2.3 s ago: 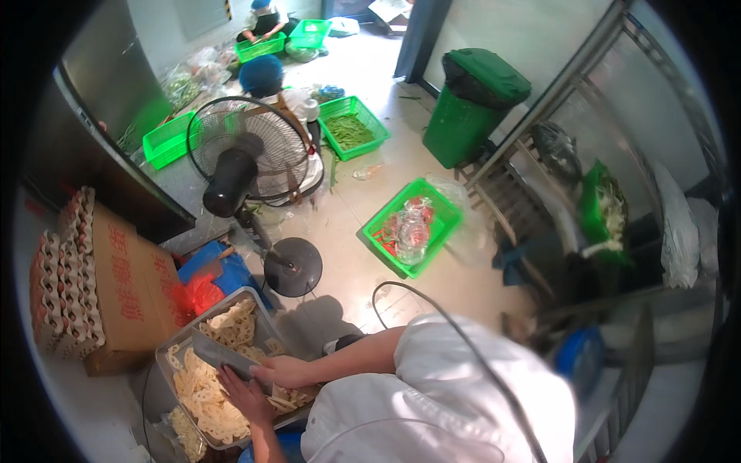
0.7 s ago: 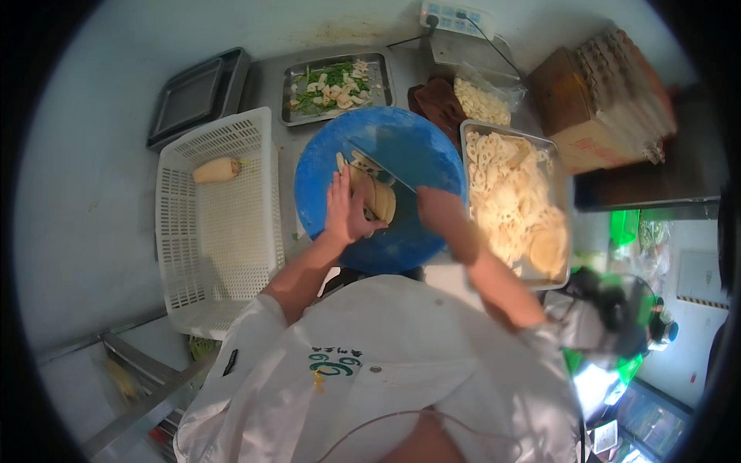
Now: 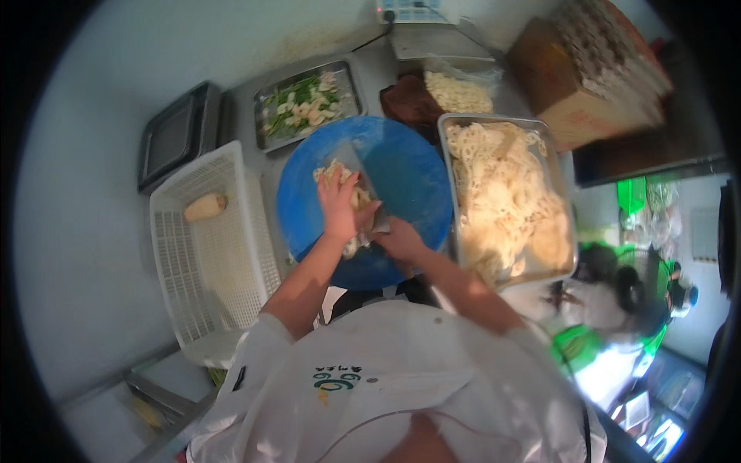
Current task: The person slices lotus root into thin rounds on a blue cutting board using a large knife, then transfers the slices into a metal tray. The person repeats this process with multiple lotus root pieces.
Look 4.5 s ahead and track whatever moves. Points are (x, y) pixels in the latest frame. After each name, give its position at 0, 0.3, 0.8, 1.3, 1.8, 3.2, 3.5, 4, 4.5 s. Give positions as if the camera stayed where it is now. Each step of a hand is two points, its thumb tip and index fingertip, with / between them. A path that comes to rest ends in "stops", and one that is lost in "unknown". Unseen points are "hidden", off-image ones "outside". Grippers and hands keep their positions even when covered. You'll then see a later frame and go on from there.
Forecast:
steel cleaver: (357, 183) (401, 170) (515, 232) (524, 224) (536, 277) (403, 206) (361, 201) (363, 194) (399, 177)
pile of lotus root slices: (348, 199) (402, 172) (498, 164) (496, 172) hidden hidden hidden hidden hidden
few leftover lotus root slices: hidden (335, 230) hidden hidden hidden (343, 234) (339, 244) (339, 227) (406, 194)
left hand: (372, 203)/(354, 173) (420, 202)/(409, 168) (493, 203)/(502, 172) (458, 160)/(462, 153) (501, 144)/(503, 134) (351, 231)/(338, 203) (342, 193)/(318, 173) (348, 226)/(328, 195) (410, 197)/(395, 168)
right hand: (373, 236)/(380, 235) (406, 234)/(409, 233) (503, 280)/(503, 279) (503, 265)/(502, 262) (505, 309)/(504, 312) (409, 255)/(413, 254) (366, 251)/(371, 248) (380, 240)/(390, 236) (405, 246)/(409, 246)

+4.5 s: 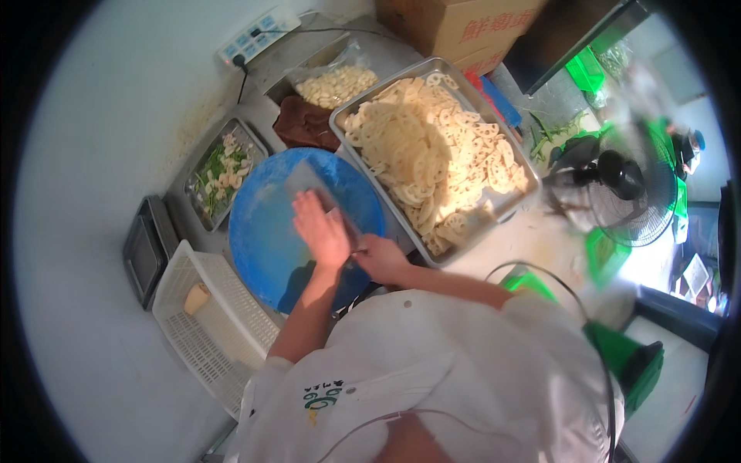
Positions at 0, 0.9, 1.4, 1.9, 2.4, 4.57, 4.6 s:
steel cleaver: (320, 197) (488, 181) (480, 183) (402, 174) (370, 198) (318, 249) (316, 248)
few leftover lotus root slices: (328, 212) (412, 161) (404, 172) hidden hidden hidden hidden
peeled lotus root piece: (197, 297) (197, 297) (197, 297) (197, 297) (206, 294) (312, 259) (311, 258)
left hand: (337, 210)/(311, 191) (408, 174)/(405, 153) (406, 201)/(403, 180) (232, 261)/(221, 255) (214, 285)/(208, 278) (323, 260)/(317, 249) (324, 260)/(317, 249)
right hand: (356, 255)/(364, 251) (489, 233)/(489, 232) (482, 235)/(481, 231) (435, 231)/(437, 224) (417, 254)/(411, 236) (388, 283)/(389, 271) (385, 281)/(386, 270)

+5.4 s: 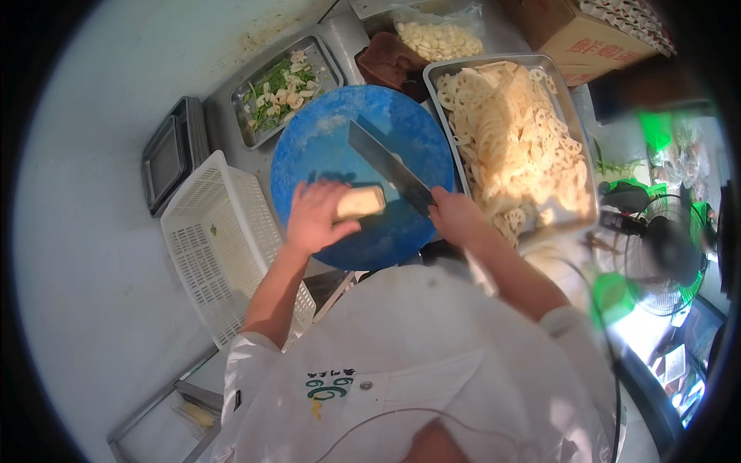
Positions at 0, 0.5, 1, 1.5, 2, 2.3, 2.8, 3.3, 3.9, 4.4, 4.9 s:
steel cleaver: (390, 166) (377, 173) (363, 168) (412, 128) (416, 145) (366, 116) (371, 82) (435, 116) (429, 150) (413, 157) (415, 155)
peeled lotus root piece: (350, 205) (352, 190) (354, 193) (328, 189) (326, 198) (326, 198) (326, 198) (326, 198) (342, 170) (338, 168) (362, 179)
lotus root end slices: (395, 161) (395, 161) (395, 161) (395, 161) (403, 160) (347, 112) (273, 84) stops
left hand: (350, 224)/(347, 182) (356, 213)/(340, 177) (357, 215)/(344, 177) (356, 196)/(340, 161) (414, 169)/(400, 145) (361, 113)/(351, 88) (319, 125)/(363, 126) (256, 95)/(279, 89) (361, 192)/(354, 163) (331, 185)/(326, 155) (335, 182)/(342, 163)
right hand: (432, 207)/(439, 202) (439, 227)/(441, 222) (419, 218)/(418, 211) (433, 177)/(441, 184) (429, 199)/(439, 206) (388, 164)/(398, 172) (389, 129)/(392, 136) (445, 161)/(447, 167) (440, 203)/(444, 196) (424, 205)/(429, 198) (418, 210)/(423, 173)

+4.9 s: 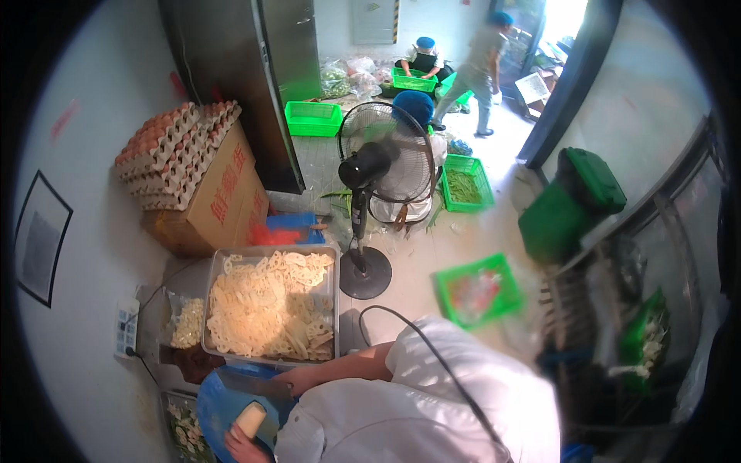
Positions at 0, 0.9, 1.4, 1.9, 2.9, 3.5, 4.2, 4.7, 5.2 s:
steel cleaver: (252, 383) (242, 392) (238, 429) (242, 429) (243, 426) (245, 420) (247, 428) (254, 425) (260, 423)
peeled lotus root piece: (247, 425) (237, 451) (235, 455) (234, 459) outside outside stops
left hand: (248, 440)/(237, 430) (266, 431)/(247, 432) (266, 427)/(246, 432) (265, 426)/(245, 430) (267, 424)/(245, 427) (235, 436)/(222, 441) (212, 413)/(207, 409) (216, 410)/(207, 407) (223, 410)/(212, 406)
right hand: (293, 398)/(270, 382) (274, 383)/(274, 376) (269, 416)/(264, 409) (273, 411)/(269, 408) (273, 408)/(269, 404) (276, 405)/(273, 397) (274, 406)/(269, 404) (287, 404)/(280, 402) (291, 401)/(284, 399)

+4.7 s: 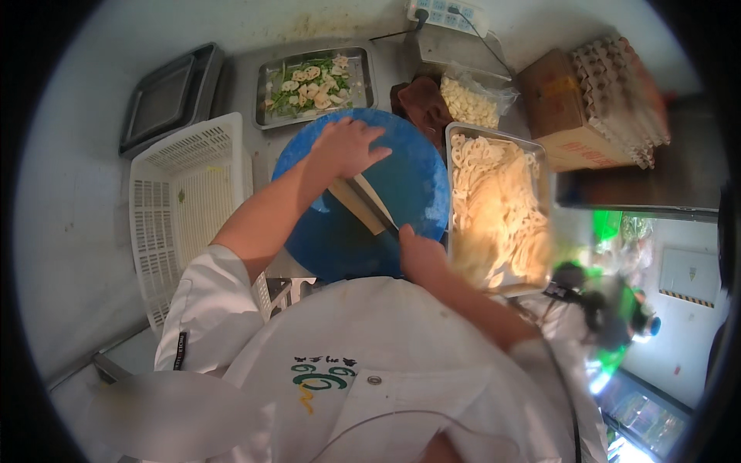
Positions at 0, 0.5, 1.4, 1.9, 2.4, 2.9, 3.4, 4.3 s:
steel cleaver: (366, 199) (365, 202) (378, 163) (418, 196) (447, 211) (435, 203) (431, 199) (374, 188)
peeled lotus root piece: (354, 205) (354, 205) (370, 242) (377, 267) (377, 267) (377, 267) (377, 267) (343, 253)
lotus root half: (373, 197) (373, 197) (399, 156) (381, 165) stops
thin lotus root sliver: hidden (381, 224) (381, 224) (377, 199) (414, 186) (399, 151) (281, 77) hidden
left hand: (383, 150)/(377, 131) (381, 157)/(376, 136) (322, 221)/(330, 201) (376, 220)/(379, 214) (404, 174)/(407, 172) (383, 161)/(384, 164) (297, 99)/(286, 83) (344, 220)/(351, 210)
right hand: (408, 251)/(409, 242) (406, 249)/(407, 240) (416, 208)/(419, 202) (438, 243)/(443, 242) (454, 264)/(452, 256) (444, 259)/(444, 257) (441, 258)/(441, 256) (421, 234)/(419, 229)

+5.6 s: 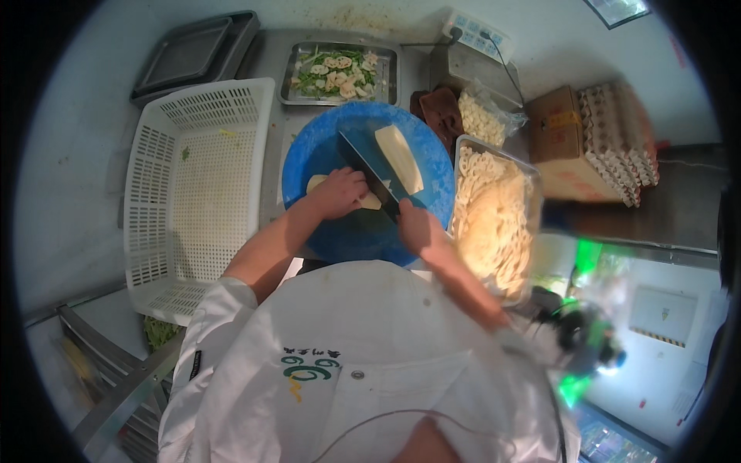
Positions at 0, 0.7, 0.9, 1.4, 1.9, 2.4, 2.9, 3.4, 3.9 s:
steel cleaver: (367, 172) (361, 169) (356, 169) (356, 173) (355, 172) (344, 164) (384, 183) (380, 192) (370, 184)
peeled lotus root piece: (345, 192) (333, 190) (333, 194) (323, 196) (315, 193) (324, 194) (369, 208) (374, 212) (367, 209)
left hand: (356, 204)/(358, 197) (357, 205)/(357, 201) (344, 204)/(348, 199) (344, 202)/(348, 197) (345, 201)/(345, 198) (342, 205)/(343, 199) (354, 213)/(361, 201) stops
right hand: (406, 218)/(405, 214) (390, 216)/(396, 213) (387, 219)/(393, 215) (395, 215)/(397, 209) (393, 214)/(396, 210) (371, 212)/(378, 209) (415, 223)/(419, 219) (417, 230)/(421, 227) (404, 222)/(409, 218)

